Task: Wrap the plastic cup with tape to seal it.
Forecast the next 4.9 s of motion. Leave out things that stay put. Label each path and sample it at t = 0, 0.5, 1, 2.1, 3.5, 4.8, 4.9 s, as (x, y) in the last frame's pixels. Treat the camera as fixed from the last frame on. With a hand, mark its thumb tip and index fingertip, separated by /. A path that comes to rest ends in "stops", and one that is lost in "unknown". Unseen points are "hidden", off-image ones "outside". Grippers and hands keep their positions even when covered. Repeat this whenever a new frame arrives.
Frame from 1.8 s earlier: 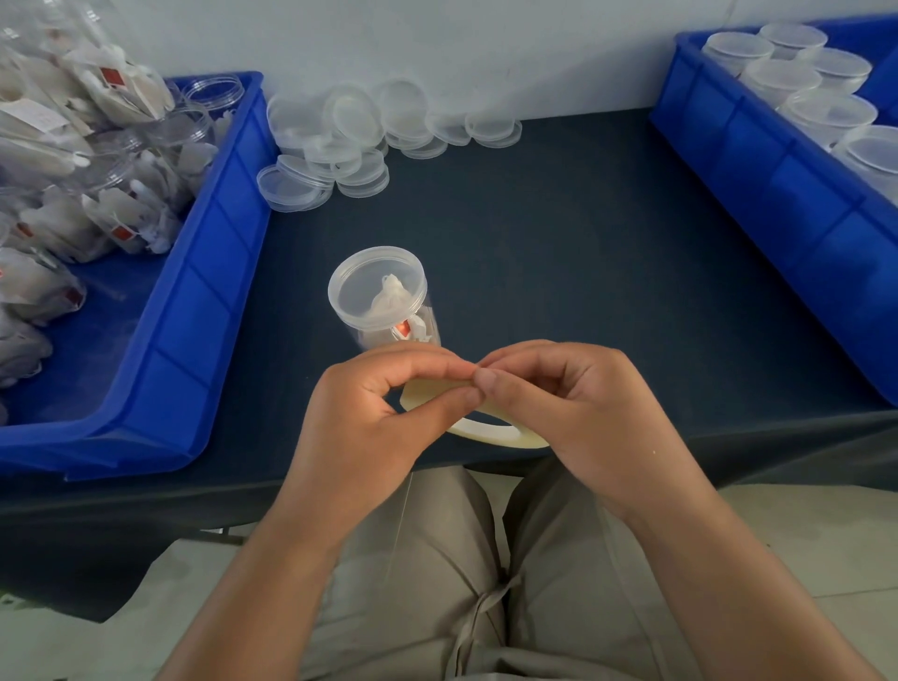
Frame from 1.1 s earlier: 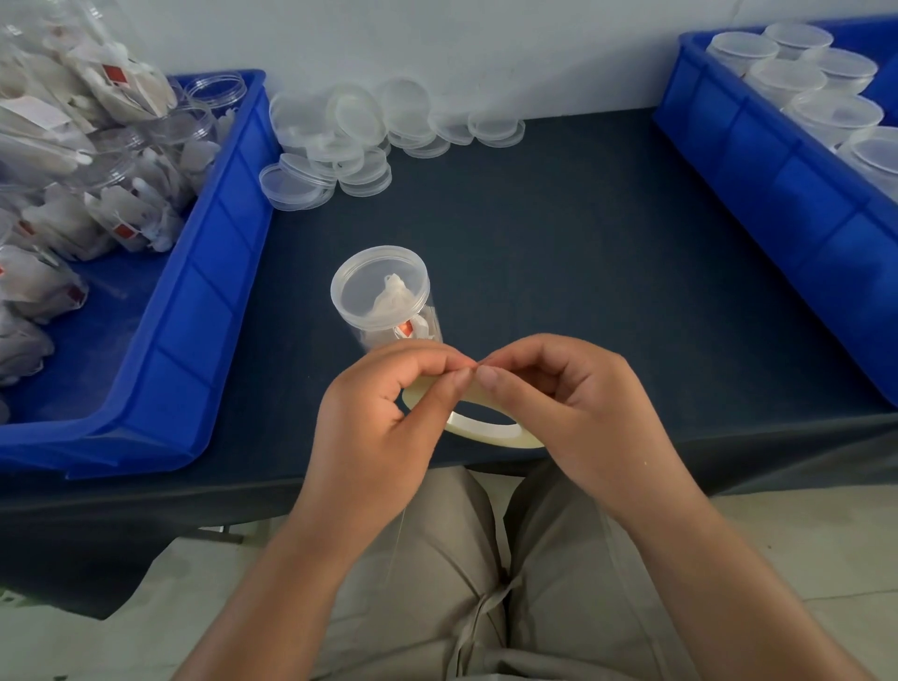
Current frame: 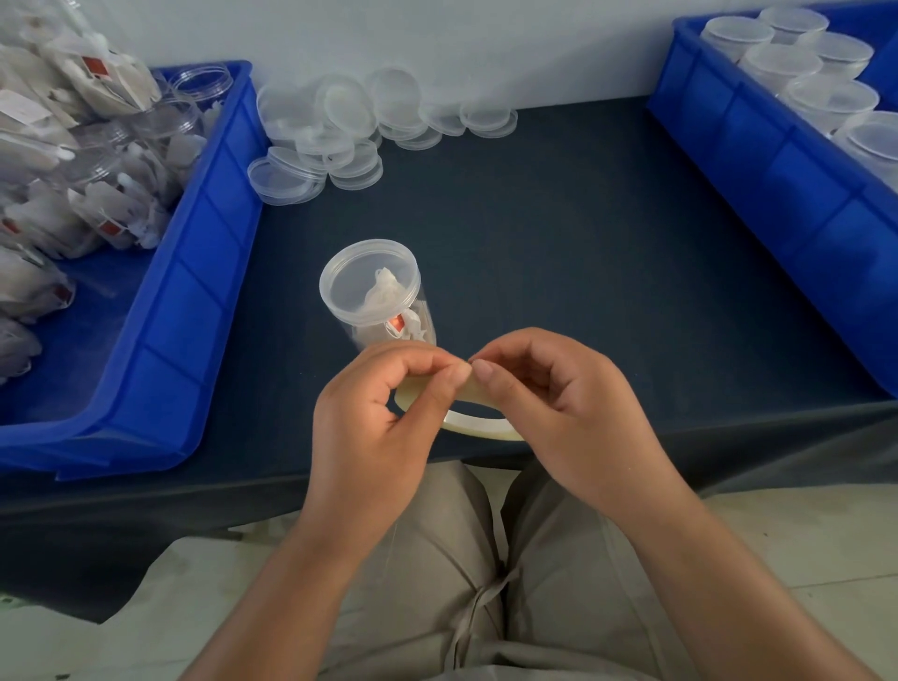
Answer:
yellowish tape roll: (470, 402) (469, 403) (466, 405) (435, 400) (468, 382) (463, 297) (463, 295)
left hand: (449, 365)/(458, 369) (438, 368)/(455, 364) (450, 373)/(450, 365) (434, 406)/(431, 388) (410, 345)/(384, 330) (421, 310)/(351, 241) (418, 309)/(354, 244)
right hand: (478, 367)/(469, 374) (480, 363)/(478, 377) (479, 366)/(477, 384) (451, 395)/(442, 446) (446, 391)/(428, 381) (446, 302)/(448, 313) (442, 300)/(442, 311)

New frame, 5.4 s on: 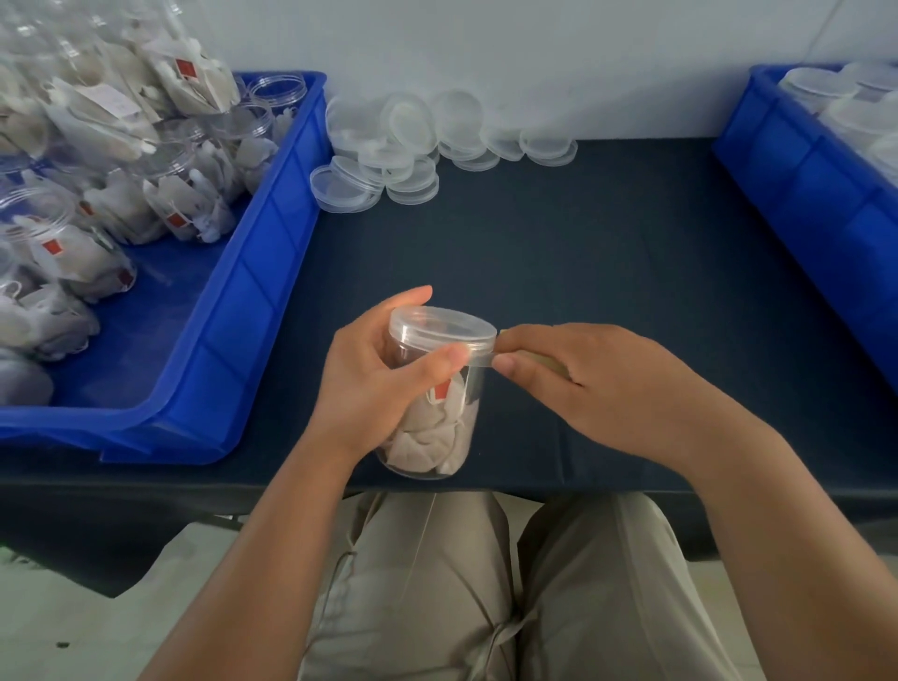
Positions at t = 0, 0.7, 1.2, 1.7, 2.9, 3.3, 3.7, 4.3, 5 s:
clear lidded plastic cup of tea bags: (435, 393) (441, 439) (444, 433) (445, 459) (462, 448) (447, 432) (419, 459) (438, 444) (405, 479)
yellowish tape roll: (547, 364) (564, 396) (579, 424) hidden hidden (568, 428) (565, 403) (591, 437) (543, 439)
left hand: (456, 351)/(432, 288) (442, 365)/(463, 354) (466, 345)/(456, 318) (442, 334)/(479, 367) (442, 339)/(461, 323) (524, 395)/(432, 295) (428, 354)/(434, 337) (470, 380)/(431, 305) (424, 420)/(441, 379)
right hand: (504, 351)/(483, 350) (502, 368)/(481, 387) (501, 398)/(478, 396) (518, 379)/(487, 387) (531, 370)/(500, 361) (510, 388)/(500, 388) (539, 383)/(514, 373) (514, 388)/(481, 371) (509, 412)/(482, 359)

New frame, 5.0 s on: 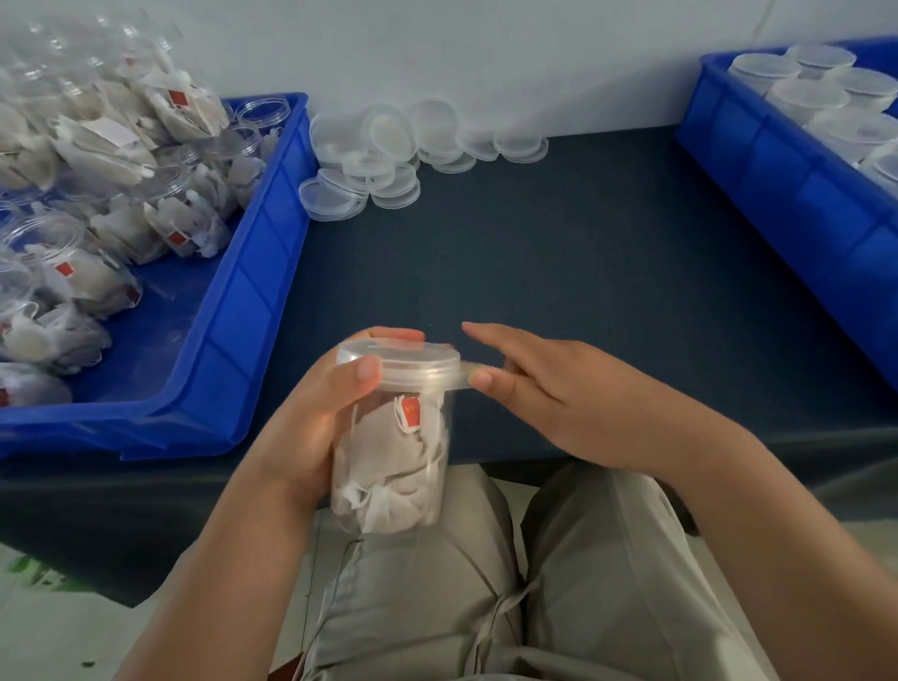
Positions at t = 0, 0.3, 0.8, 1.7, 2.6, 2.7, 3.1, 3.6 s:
clear lidded plastic cup of tea bags: (394, 435) (417, 402) (411, 392) (396, 386) (422, 368) (422, 366) (438, 386) (443, 384)
yellowish tape roll: (502, 375) (510, 358) (493, 357) (561, 301) (527, 304) stops
left hand: (403, 372)/(425, 353) (392, 334)/(396, 303) (471, 367)/(376, 272) (379, 315)/(383, 269) (432, 319)/(397, 267) (434, 319)/(399, 267) (434, 318)/(417, 283) (442, 322)/(418, 266)
right hand: (482, 369)/(461, 333) (475, 349)/(457, 321) (459, 359)/(455, 321) (546, 319)/(524, 291) (501, 343)/(493, 331) (497, 320)/(483, 321) (479, 317)/(480, 332) (553, 268)/(480, 281)

